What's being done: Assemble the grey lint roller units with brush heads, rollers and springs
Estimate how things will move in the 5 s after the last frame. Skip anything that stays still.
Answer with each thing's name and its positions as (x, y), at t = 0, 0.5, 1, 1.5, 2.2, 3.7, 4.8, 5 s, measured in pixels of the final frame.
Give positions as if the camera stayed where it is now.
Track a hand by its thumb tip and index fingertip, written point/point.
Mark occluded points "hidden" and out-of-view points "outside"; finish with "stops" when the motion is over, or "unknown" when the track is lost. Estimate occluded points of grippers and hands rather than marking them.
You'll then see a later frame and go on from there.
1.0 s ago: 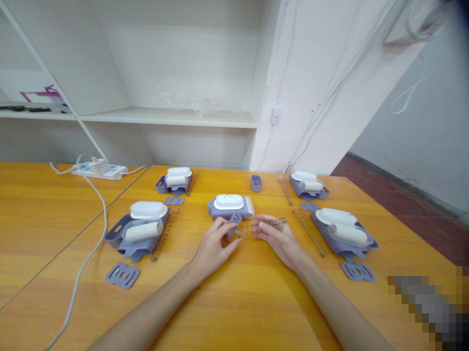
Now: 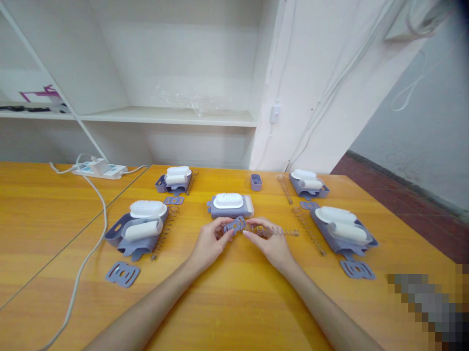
grey slotted plastic plate: (235, 225) (235, 230) (237, 229) (236, 231) (236, 232) (237, 236) stops
long metal coil spring: (269, 231) (266, 244) (264, 242) (263, 245) (264, 243) (259, 237) (228, 234) (241, 241)
right hand: (246, 231)/(246, 224) (241, 239)/(240, 227) (241, 239)/(239, 227) (240, 244)/(237, 230) (241, 239)/(239, 228) (238, 243)/(238, 236) (244, 235)/(240, 226) (244, 235)/(240, 225)

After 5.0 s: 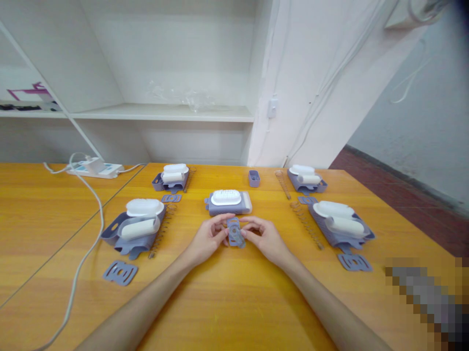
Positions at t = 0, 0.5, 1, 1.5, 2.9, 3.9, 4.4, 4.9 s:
grey slotted plastic plate: (234, 233) (235, 237) (237, 239) (234, 231) (231, 235) (253, 174) (249, 167) (267, 179)
long metal coil spring: (238, 237) (235, 239) (240, 249) (248, 219) (252, 222) (264, 182) (253, 178) (266, 192)
grey plastic end cap: (254, 178) (254, 178) (254, 178) (254, 178) (254, 178) (254, 178) (251, 175) (258, 197)
left hand: (236, 229)/(236, 217) (237, 231)/(240, 221) (239, 238)/(241, 220) (235, 228)/(233, 213) (230, 230)/(235, 242) (240, 248)/(239, 249) stops
right hand: (241, 231)/(238, 221) (241, 232)/(236, 221) (241, 234)/(237, 222) (241, 232)/(236, 222) (256, 224)/(242, 211) (261, 187)/(259, 185) (249, 183)/(247, 183) (259, 202)/(255, 199)

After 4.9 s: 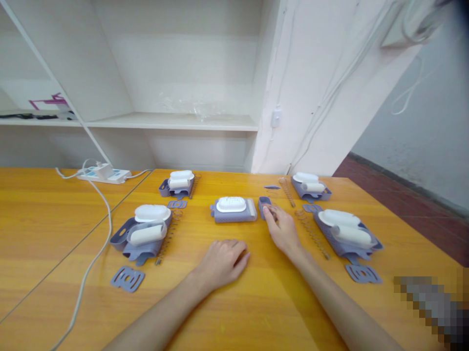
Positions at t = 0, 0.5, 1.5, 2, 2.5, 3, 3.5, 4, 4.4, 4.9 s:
grey slotted plastic plate: (272, 187) (285, 224) (287, 215) (284, 225) (267, 226) (259, 249) (279, 225) (263, 207) (239, 190) (250, 195)
long metal coil spring: (272, 200) (278, 243) (276, 230) (270, 237) (261, 240) (258, 251) (267, 239) (245, 218) (226, 205) (233, 210)
grey plastic end cap: (265, 206) (257, 245) (255, 252) (253, 253) (255, 253) (251, 260) (254, 255) (223, 232) (212, 223) (213, 227)
grey lint roller body with white brush: (234, 209) (234, 209) (234, 209) (234, 209) (234, 209) (234, 209) (234, 209) (234, 209) (234, 209) (243, 210)
left hand: (247, 256)/(245, 256) (260, 279)/(257, 244) (250, 267)/(255, 248) (249, 266)/(254, 240) (249, 266)/(255, 241) (250, 267)/(255, 247) (255, 272)/(250, 245) (215, 220)/(221, 222) (199, 211)/(208, 209) (206, 212)/(218, 212)
right hand: (265, 210)/(260, 207) (261, 246)/(254, 244) (266, 240)/(266, 228) (263, 245)/(258, 238) (258, 248)/(254, 242) (256, 251)/(250, 249) (258, 247)/(256, 241) (263, 242)/(257, 237) (261, 236)/(260, 223) (250, 229)/(259, 197)

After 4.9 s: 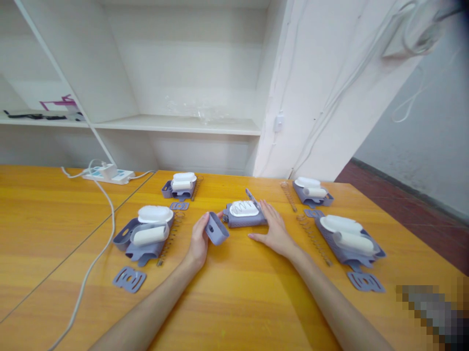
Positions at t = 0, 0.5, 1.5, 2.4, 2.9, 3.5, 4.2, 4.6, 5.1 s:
grey slotted plastic plate: (252, 198) (260, 216) (234, 211) (244, 209) hidden hidden hidden hidden hidden
long metal coil spring: (235, 213) (240, 224) (219, 217) (226, 218) (228, 230) hidden hidden hidden hidden
grey plastic end cap: (216, 229) (217, 232) (203, 225) (206, 225) (219, 229) (221, 231) (223, 229) (227, 231) (228, 229)
grey lint roller body with white brush: (245, 214) (257, 231) (269, 221) (266, 225) (256, 235) (252, 236) stops
left hand: (209, 214)/(220, 215) (211, 216)/(224, 220) (198, 212)/(200, 215) (201, 212)/(207, 215) (224, 219)/(222, 213) (220, 219)/(223, 214) (233, 233)/(223, 210) (243, 251)/(223, 208) (243, 245)/(224, 209)
right hand: (252, 233)/(261, 201) (263, 246)/(269, 220) (271, 235)/(284, 213) (269, 238)/(281, 214) (267, 247)/(271, 219) stops

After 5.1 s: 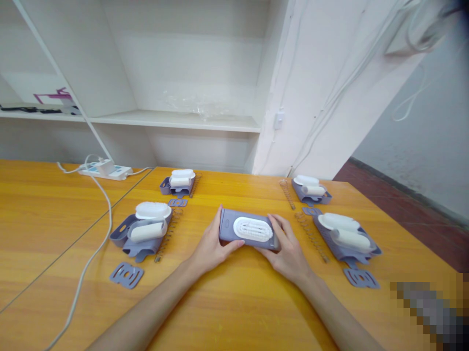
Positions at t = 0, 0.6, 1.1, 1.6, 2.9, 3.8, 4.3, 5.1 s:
grey plastic end cap: (226, 225) (227, 226) (234, 246) (234, 246) (249, 195) stops
grey lint roller body with white brush: (251, 229) (250, 230) (251, 230) (251, 230) (248, 186) (249, 182) stops
left hand: (241, 242)/(223, 206) (241, 242)/(224, 207) (226, 221)/(223, 217) (227, 223)/(223, 233) (237, 243)/(234, 246) (238, 243)/(235, 246) (233, 244)/(233, 245) (236, 244)/(232, 252)
right hand: (262, 243)/(268, 215) (260, 245)/(263, 218) (268, 233)/(274, 229) (264, 248)/(271, 259) (241, 209)/(240, 195) (243, 214)/(243, 202) (258, 244)/(262, 253) (269, 236)/(273, 245)

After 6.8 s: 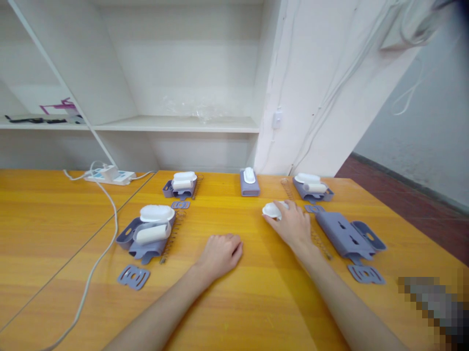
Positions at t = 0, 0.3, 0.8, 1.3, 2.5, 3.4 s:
white lint roll: (353, 234) (353, 234) (353, 234) (353, 234) (353, 234) (289, 225)
grey plastic housing with keyhole slots: (344, 234) (344, 234) (344, 234) (335, 230) (242, 228) (244, 226)
left hand: (241, 244)/(235, 251) (241, 244)/(236, 252) (241, 244)/(236, 251) (241, 244)/(236, 251) (230, 224)/(230, 217) (241, 237)/(241, 222)
right hand: (268, 214)/(276, 203) (275, 210)/(286, 198) (320, 214)/(332, 211) (320, 209)/(331, 205) (254, 214)/(257, 223) (283, 223)/(287, 214)

